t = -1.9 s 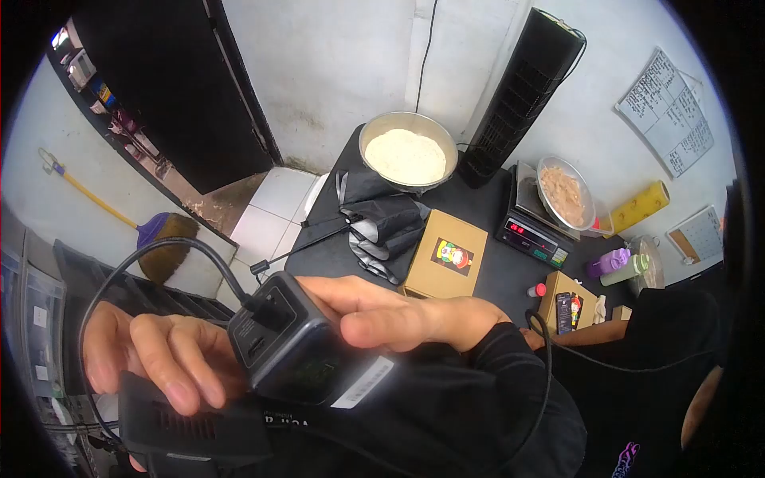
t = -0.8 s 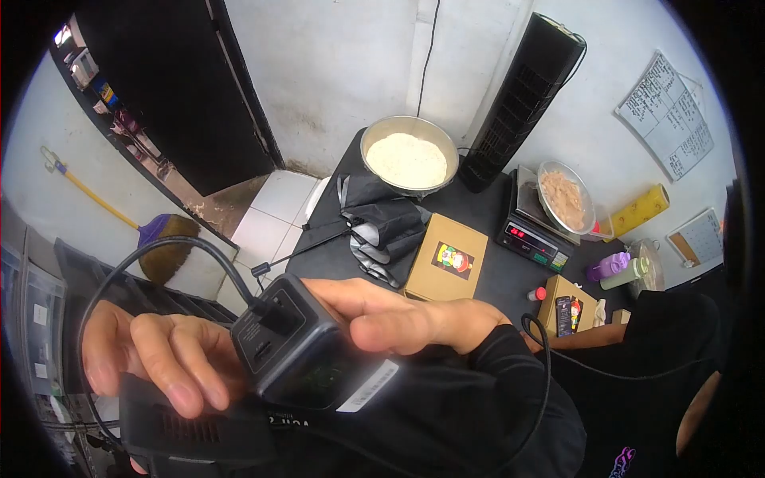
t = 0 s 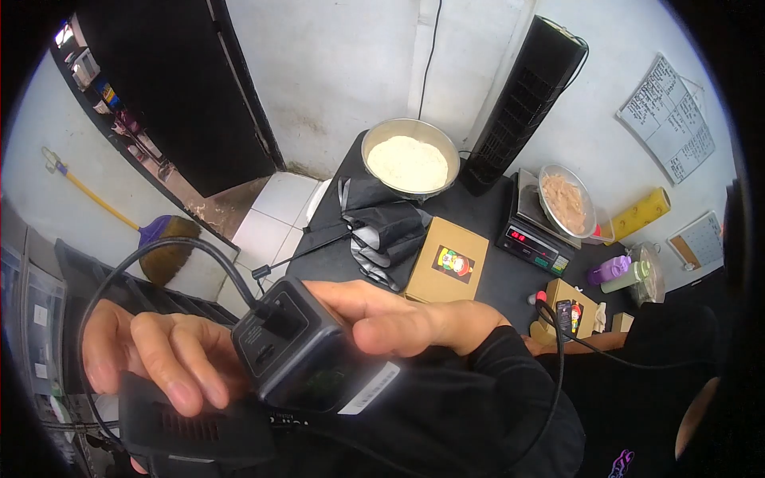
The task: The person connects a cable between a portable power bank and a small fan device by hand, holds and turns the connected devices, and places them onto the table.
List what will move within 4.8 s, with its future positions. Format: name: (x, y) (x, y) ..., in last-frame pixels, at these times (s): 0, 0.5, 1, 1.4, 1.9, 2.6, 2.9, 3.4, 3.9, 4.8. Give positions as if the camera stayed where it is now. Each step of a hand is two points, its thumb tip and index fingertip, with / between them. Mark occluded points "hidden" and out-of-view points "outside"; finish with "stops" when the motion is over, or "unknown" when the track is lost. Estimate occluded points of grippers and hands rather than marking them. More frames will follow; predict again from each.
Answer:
black power bank with display: hidden hidden (304, 357) (307, 360) (305, 360) (303, 353) (300, 349) (298, 343) (322, 324) (380, 321)
small black fan device: (193, 432) (187, 429) (191, 434) (194, 438) (194, 438) (189, 430) (188, 424) (189, 416) (201, 382) (259, 384)

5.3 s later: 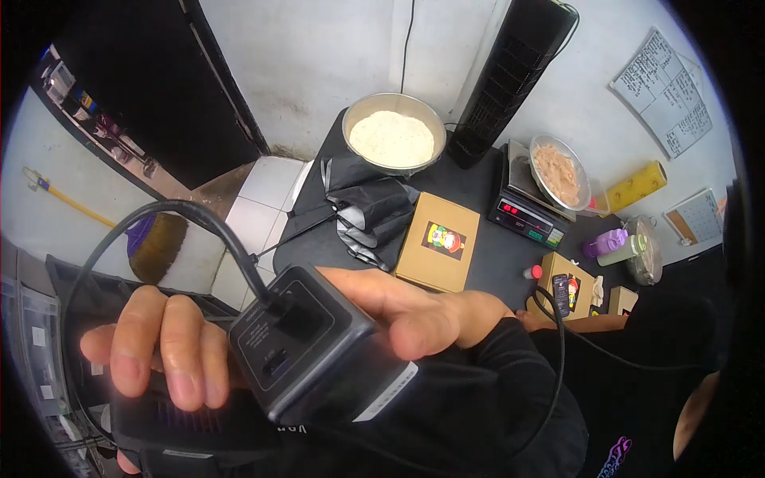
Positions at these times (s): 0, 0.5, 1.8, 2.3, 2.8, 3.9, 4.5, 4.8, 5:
black power bank with display: (323, 353) (315, 350) (416, 229) (455, 247) (462, 266) (471, 277) stops
small black fan device: (191, 430) (186, 428) (307, 208) (407, 232) (419, 254) (434, 262) stops
left hand: (103, 410)/(103, 377) (122, 431)/(100, 357) (222, 202)/(317, 145) (380, 204)/(411, 207) (407, 230)/(425, 238) (427, 247)/(434, 247) (426, 250)/(434, 251) (425, 252)/(435, 252) (426, 258)/(436, 252)
right hand: (392, 345)/(271, 312) (378, 343)/(269, 315) (452, 194)/(383, 203) (473, 223)/(444, 225) (476, 245)/(456, 246) (482, 256)/(464, 258) stops

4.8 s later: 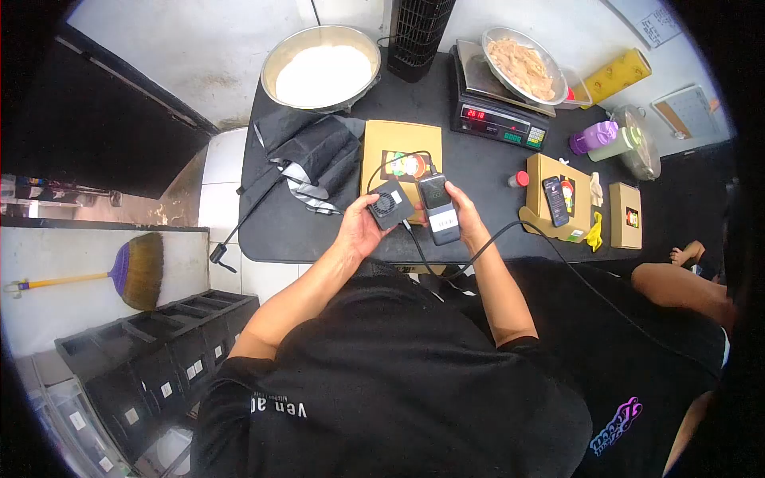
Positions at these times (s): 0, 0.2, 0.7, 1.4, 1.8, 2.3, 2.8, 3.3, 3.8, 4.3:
left hand: (374, 195)/(388, 189) (376, 201)/(389, 189) (374, 207)/(386, 191) (369, 207)/(382, 191) (371, 208)/(384, 191) (373, 210)/(386, 191) stops

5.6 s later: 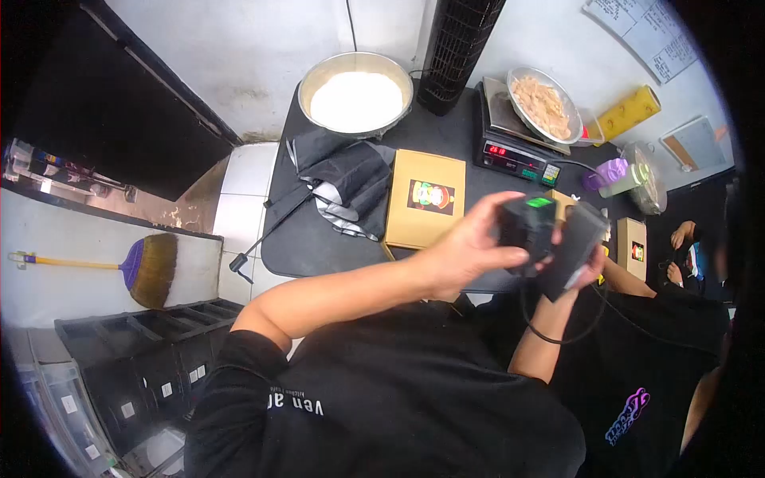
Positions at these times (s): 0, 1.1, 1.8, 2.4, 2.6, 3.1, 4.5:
black power bank with display: (571, 251) (663, 289) (679, 301) (690, 298) (676, 277) hidden hidden
small black fan device: (526, 233) (659, 322) (659, 342) (671, 259) stops
left hand: (522, 257)/(522, 195) (639, 358)/(676, 286) (636, 371)/(687, 295) (583, 351)/(622, 290) (453, 243)/(458, 205) (308, 206)/(298, 192) (289, 235)/(274, 207)
right hand: (603, 248)/(571, 211) (620, 388)/(637, 381) (679, 308)/(676, 296) (672, 332)/(683, 288) (650, 318)/(655, 275) (585, 277)/(572, 242) (404, 242)/(406, 233)

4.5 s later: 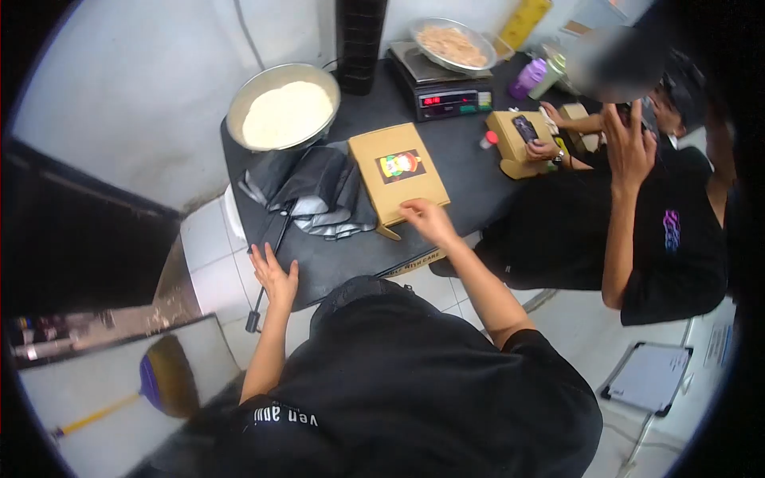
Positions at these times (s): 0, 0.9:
left hand: (294, 264)/(267, 245) (237, 405)/(207, 424)
right hand: (406, 211)/(403, 203) (420, 194)/(409, 180)

